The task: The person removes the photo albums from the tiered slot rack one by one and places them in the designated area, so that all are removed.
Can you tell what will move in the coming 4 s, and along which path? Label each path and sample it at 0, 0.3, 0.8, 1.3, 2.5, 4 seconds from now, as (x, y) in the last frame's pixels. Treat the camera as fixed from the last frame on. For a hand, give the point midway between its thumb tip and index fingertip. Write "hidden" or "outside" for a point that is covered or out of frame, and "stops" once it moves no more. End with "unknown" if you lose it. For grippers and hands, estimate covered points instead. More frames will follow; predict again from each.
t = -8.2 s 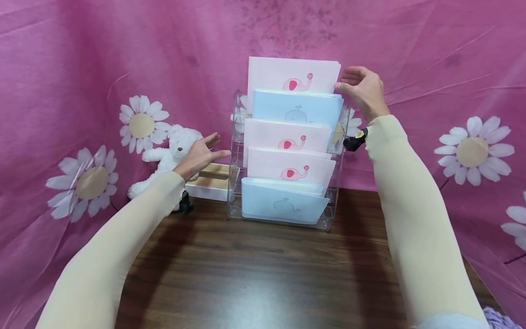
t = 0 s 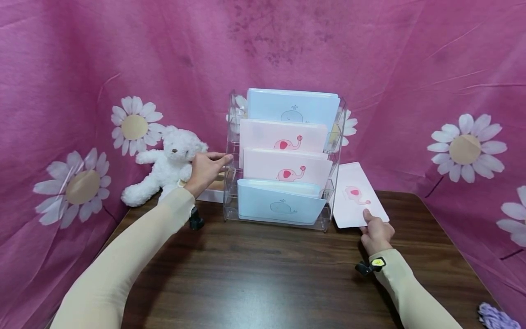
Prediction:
pink elephant photo album: (356, 195) (350, 194) (349, 195) (349, 199) (348, 204) (348, 204)
right hand: (374, 212) (369, 212) (367, 213) (364, 219) (390, 170) (351, 89)

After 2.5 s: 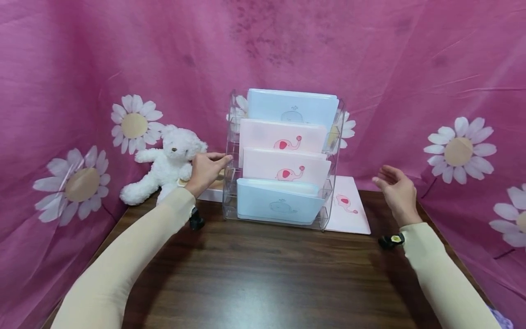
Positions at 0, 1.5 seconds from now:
right hand: (387, 171) (350, 91)

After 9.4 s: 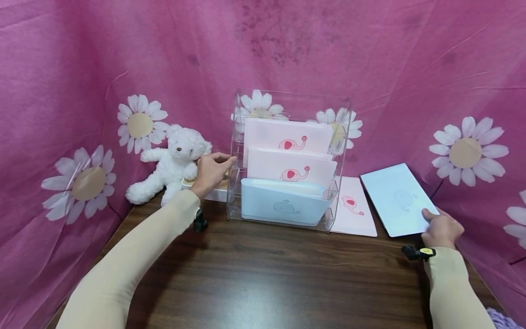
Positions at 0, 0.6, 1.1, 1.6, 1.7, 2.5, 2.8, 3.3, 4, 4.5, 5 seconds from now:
blue whale photo album: hidden (392, 204) (390, 206) (390, 206) (389, 207) (402, 197) stops

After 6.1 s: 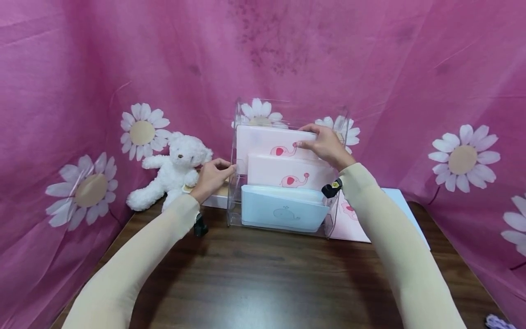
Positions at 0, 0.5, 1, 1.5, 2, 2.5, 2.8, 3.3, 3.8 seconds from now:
pink elephant photo album: (278, 150) (279, 150) (281, 145) (286, 135) (294, 120) (293, 115) (291, 125) (278, 163) (268, 202)
right hand: (302, 137) (305, 134) (307, 129) (313, 119) (328, 105) (333, 102) (331, 113) (316, 148) (303, 184)

